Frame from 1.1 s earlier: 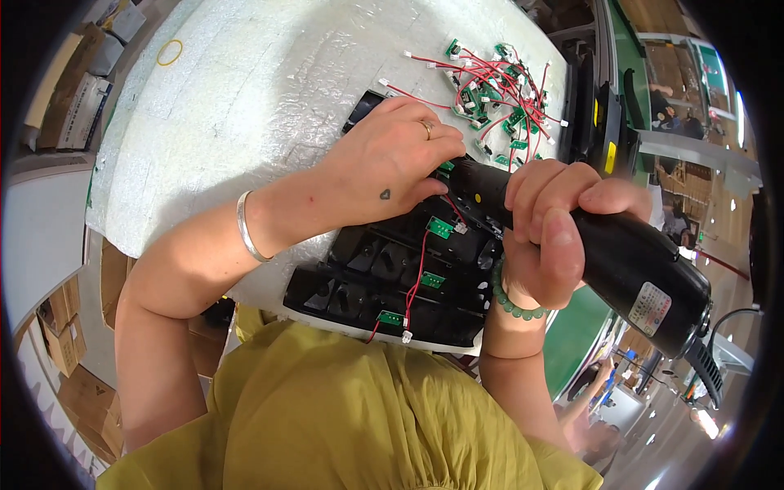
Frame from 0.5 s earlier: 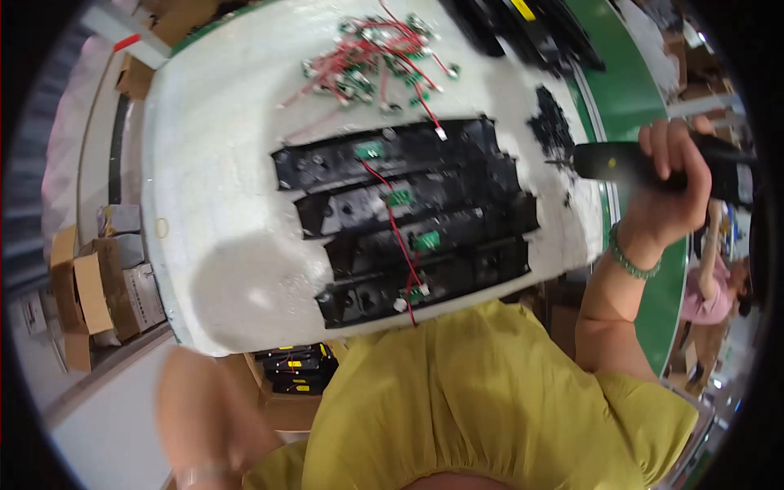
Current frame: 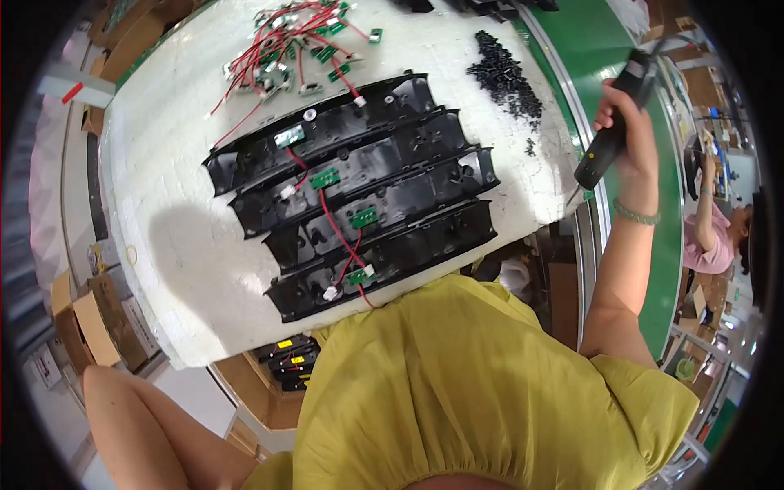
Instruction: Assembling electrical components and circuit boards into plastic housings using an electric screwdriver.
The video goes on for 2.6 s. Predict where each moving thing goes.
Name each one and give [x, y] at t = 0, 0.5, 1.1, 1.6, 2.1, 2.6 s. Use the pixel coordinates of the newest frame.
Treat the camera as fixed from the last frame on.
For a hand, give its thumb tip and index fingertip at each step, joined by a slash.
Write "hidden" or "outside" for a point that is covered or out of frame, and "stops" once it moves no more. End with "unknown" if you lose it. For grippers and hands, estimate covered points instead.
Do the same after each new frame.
black electric screwdriver: [615, 122] [572, 120] [574, 126] [575, 126] [569, 124] [557, 63]
black plastic housing with circuit board: [382, 265] [382, 265] [396, 283] [402, 267] [393, 314] [367, 331]
black plastic housing with circuit board: [380, 212] [380, 212] [380, 212] [380, 212] [380, 212] [327, 250]
right hand: [603, 85]/[598, 82] [563, 91]/[556, 97] [568, 94]/[560, 98] [566, 95]/[560, 100] [559, 98]/[561, 98] [498, 93]/[491, 56]

